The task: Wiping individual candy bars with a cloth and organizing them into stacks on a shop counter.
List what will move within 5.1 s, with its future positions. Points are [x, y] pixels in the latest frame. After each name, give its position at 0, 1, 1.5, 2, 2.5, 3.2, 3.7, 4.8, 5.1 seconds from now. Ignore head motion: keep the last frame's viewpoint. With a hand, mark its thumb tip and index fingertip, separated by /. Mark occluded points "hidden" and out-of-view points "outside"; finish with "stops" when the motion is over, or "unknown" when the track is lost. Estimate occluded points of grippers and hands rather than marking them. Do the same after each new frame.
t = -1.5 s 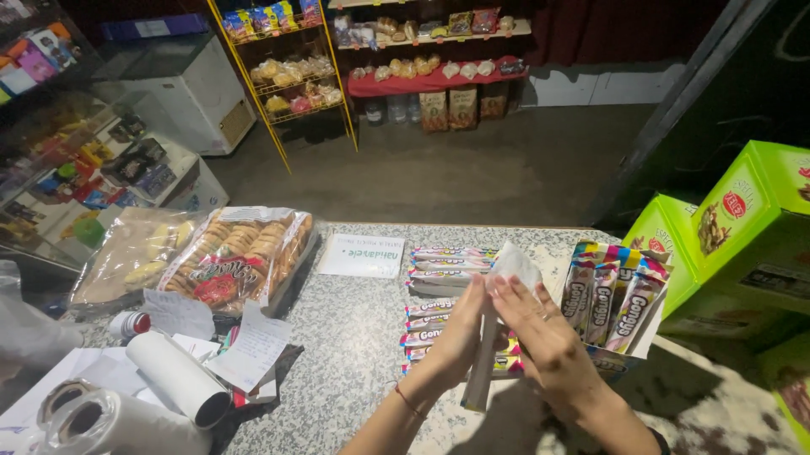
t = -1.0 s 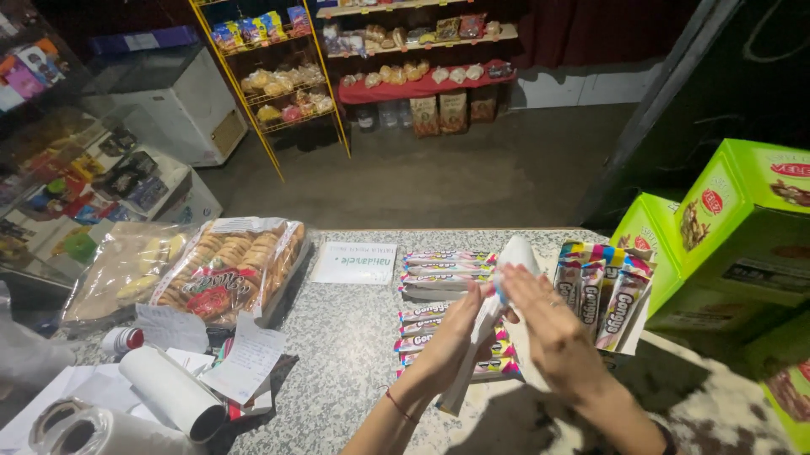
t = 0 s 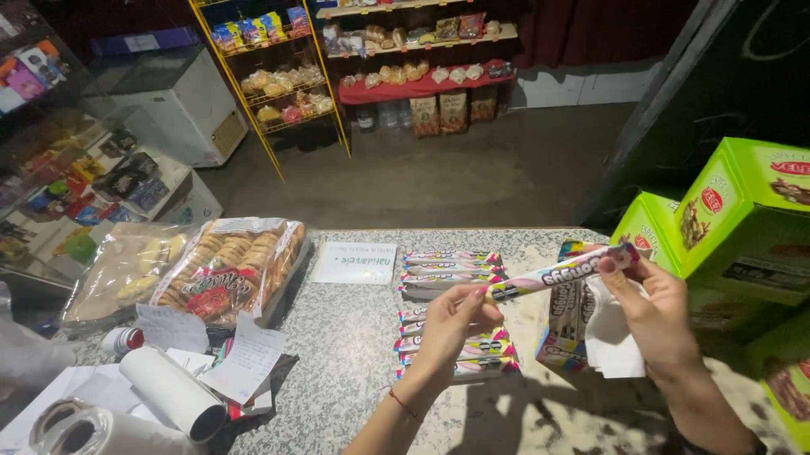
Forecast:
white wiping cloth: [614, 331] [622, 341] [655, 273] [636, 275] [513, 308] [524, 325] [513, 293] [509, 297] [522, 291]
Gongys candy bar: [561, 273] [586, 310] [590, 306] [590, 306] hidden hidden hidden hidden hidden
Gongys candy bar: [445, 291] [445, 291] [445, 291] [456, 285] [485, 276] [468, 266] [531, 324] [469, 339] [478, 341]
left hand: [484, 289]/[491, 295] [458, 316]/[455, 317] [421, 300]/[436, 272] [420, 300]/[434, 297] [484, 301]/[492, 287] [477, 294]/[476, 266] [514, 358]/[522, 289] [482, 283]/[491, 319] [481, 288]/[492, 299]
right hand: [602, 265]/[594, 256] [589, 297]/[593, 270] [650, 293]/[673, 214] [629, 274]/[639, 273] [502, 344]/[501, 305] [516, 344]/[503, 311] [544, 333]/[502, 286] [546, 321]/[499, 286] [564, 331]/[518, 274]

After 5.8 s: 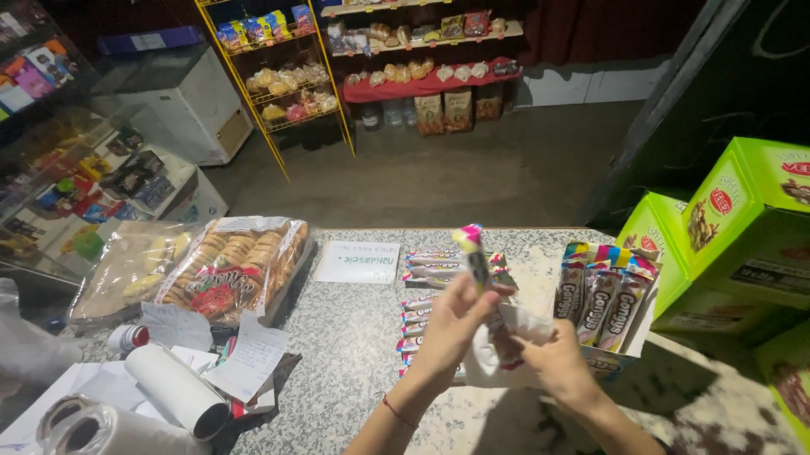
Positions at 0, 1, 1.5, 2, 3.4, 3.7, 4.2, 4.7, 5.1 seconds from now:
white wiping cloth: [506, 348] [481, 353] [483, 332] [507, 322] [568, 324] [577, 342] [723, 304] [655, 297] [610, 293]
Gongys candy bar: [486, 291] [400, 262] [467, 273] [486, 288] [476, 317] [470, 280] [646, 260] [590, 312] [594, 320]
left hand: [498, 297]/[492, 281] [409, 252]/[423, 253] [439, 263]/[498, 287] [483, 285]/[491, 305] [475, 291]/[475, 268] [452, 278]/[432, 275] [491, 300]/[463, 251] [482, 296]/[461, 261] [445, 310]/[464, 296]
right hand: [498, 337]/[497, 330] [501, 386]/[471, 354] [495, 359]/[466, 334] [543, 331]/[499, 298] [588, 322]/[545, 286] [542, 304]/[539, 272] [702, 273]/[713, 256] [631, 321]/[585, 290] [574, 305]/[583, 276]

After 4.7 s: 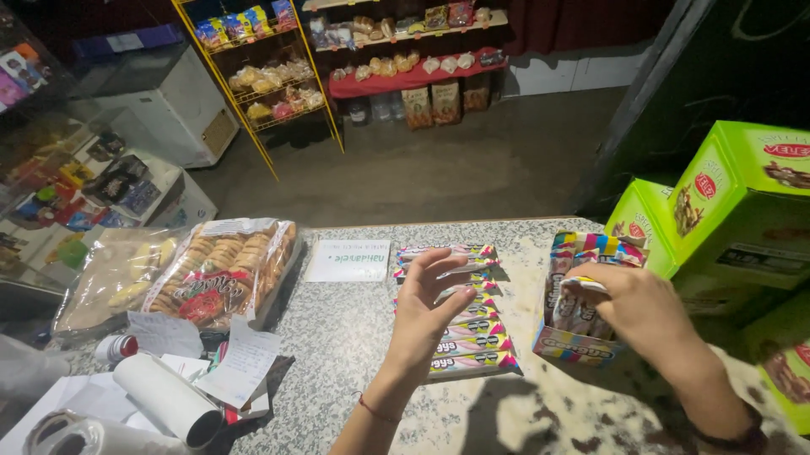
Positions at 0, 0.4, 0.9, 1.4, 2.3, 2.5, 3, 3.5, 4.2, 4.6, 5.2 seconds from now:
white wiping cloth: [642, 284] [599, 281] [640, 277] [651, 271] [577, 283] [494, 295] [476, 332] [462, 309] [468, 308] [494, 278] [489, 281]
Gongys candy bar: hidden [447, 263] [447, 263] [451, 263] [443, 253] [433, 276] [436, 286] [411, 264] [446, 260] [487, 296] [480, 338]
left hand: [471, 291]/[450, 257] [436, 305]/[455, 291] [425, 280]/[433, 260] [450, 279]/[455, 265] [454, 258]/[447, 269] [437, 248]/[439, 263] [414, 261]/[433, 251] [410, 261]/[430, 248] [452, 262]/[468, 240] [495, 297]/[507, 262] [491, 349]/[501, 260]
right hand: [620, 308]/[574, 279] [563, 295]/[571, 266] [585, 270]/[608, 228] [617, 268]/[621, 221] [556, 283]/[550, 254] [507, 310]/[483, 282] [459, 337]/[461, 301] [500, 354]/[439, 312] [461, 356]/[445, 300] [503, 305]/[483, 263] [487, 324]/[484, 269]

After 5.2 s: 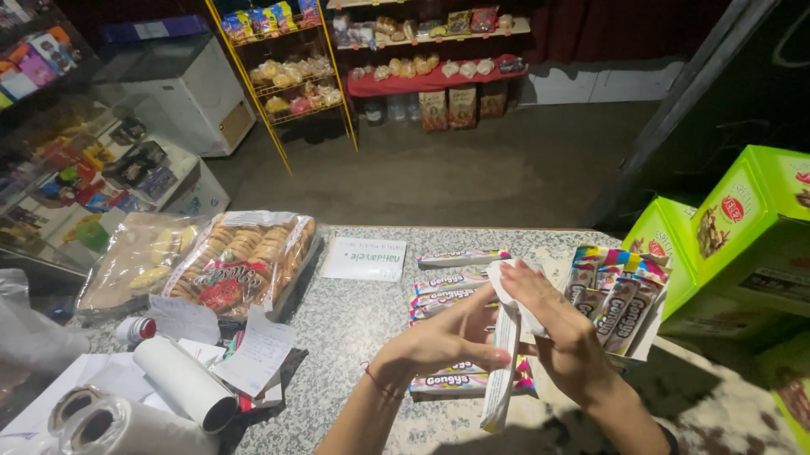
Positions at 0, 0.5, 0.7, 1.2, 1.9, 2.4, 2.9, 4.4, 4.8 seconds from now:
white wiping cloth: [513, 291] [529, 301] [504, 327] [522, 337] [495, 306] [496, 308] [518, 309] [547, 333] [558, 344]
Gongys candy bar: [504, 348] [477, 289] [475, 281] [479, 268] [443, 247] [464, 259] [501, 304] [462, 307] [482, 282]
left hand: [513, 359]/[525, 271] [490, 298]/[454, 237] [488, 285]/[434, 225] [504, 289]/[517, 285] [446, 258]/[480, 256] [471, 270]/[476, 247] [502, 300]/[516, 267] [461, 260]/[468, 246] [453, 266]/[439, 254]
right hand: [508, 333]/[507, 279] [531, 310]/[518, 271] [488, 329]/[489, 293] [510, 315]/[511, 313] [522, 345]/[468, 311] [536, 335]/[482, 300] [561, 325]/[502, 281] [548, 305]/[521, 306] [532, 308]/[525, 310]

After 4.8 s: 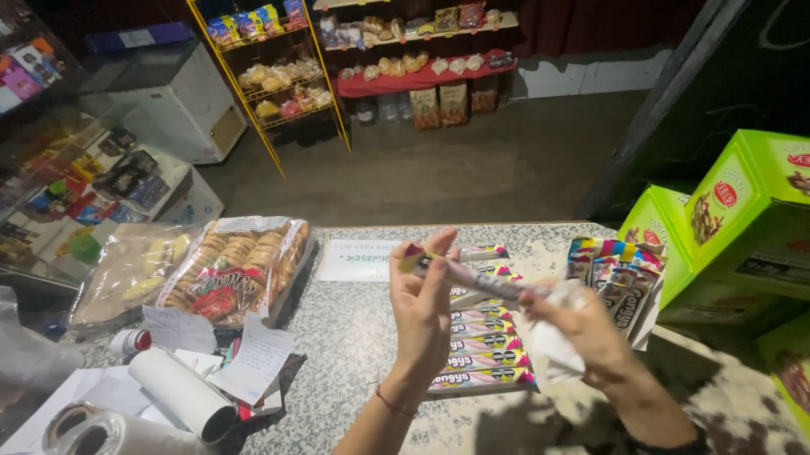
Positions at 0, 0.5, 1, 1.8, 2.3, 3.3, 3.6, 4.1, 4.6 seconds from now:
white wiping cloth: [554, 335] [641, 317] [642, 299] [644, 275] [622, 272] [468, 304] [508, 279] [510, 271] [491, 291]
Gongys candy bar: [475, 277] [610, 271] [590, 298] [610, 304] [600, 308] hidden hidden hidden hidden
Gongys candy bar: hidden hidden hidden [467, 288] [465, 274] [437, 248] [456, 250] [505, 275] [491, 305]
left hand: [445, 262]/[430, 250] [508, 295]/[494, 270] [490, 280]/[482, 256] [446, 307]/[451, 304] [436, 296]/[448, 291] [440, 255]/[461, 243] [463, 257]/[486, 249] [502, 302]/[524, 287] [490, 349]/[486, 274]
right hand: [527, 300]/[520, 303] [638, 260]/[642, 250] [613, 289]/[579, 268] [603, 287]/[608, 261] [592, 278]/[601, 260] [490, 337]/[453, 316] [515, 309]/[490, 283] [516, 305]/[497, 280] [494, 339]/[480, 301]

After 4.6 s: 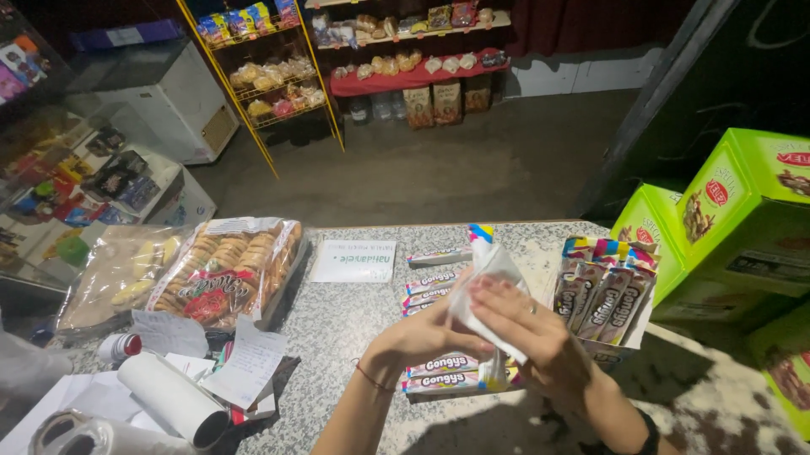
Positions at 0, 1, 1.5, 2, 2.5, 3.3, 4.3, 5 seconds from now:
white wiping cloth: [487, 293] [508, 278] [484, 331] [503, 343] [492, 301] [487, 302] [529, 260] [517, 272]
Gongys candy bar: [487, 307] [490, 342] [462, 281] [475, 260] [449, 251] [458, 251] [496, 288] [478, 337]
left hand: [487, 351]/[483, 275] [497, 347]/[500, 260] [473, 279]/[430, 230] [491, 284]/[494, 277] [467, 272]/[474, 269] [452, 263]/[478, 251] [486, 290]/[512, 267] [499, 347]/[512, 276]
right hand: [491, 342]/[477, 304] [537, 323]/[492, 272] [486, 326]/[474, 295] [497, 310]/[493, 301] [510, 320]/[496, 288] [512, 328]/[472, 307] [544, 314]/[516, 270] [544, 305]/[504, 271]

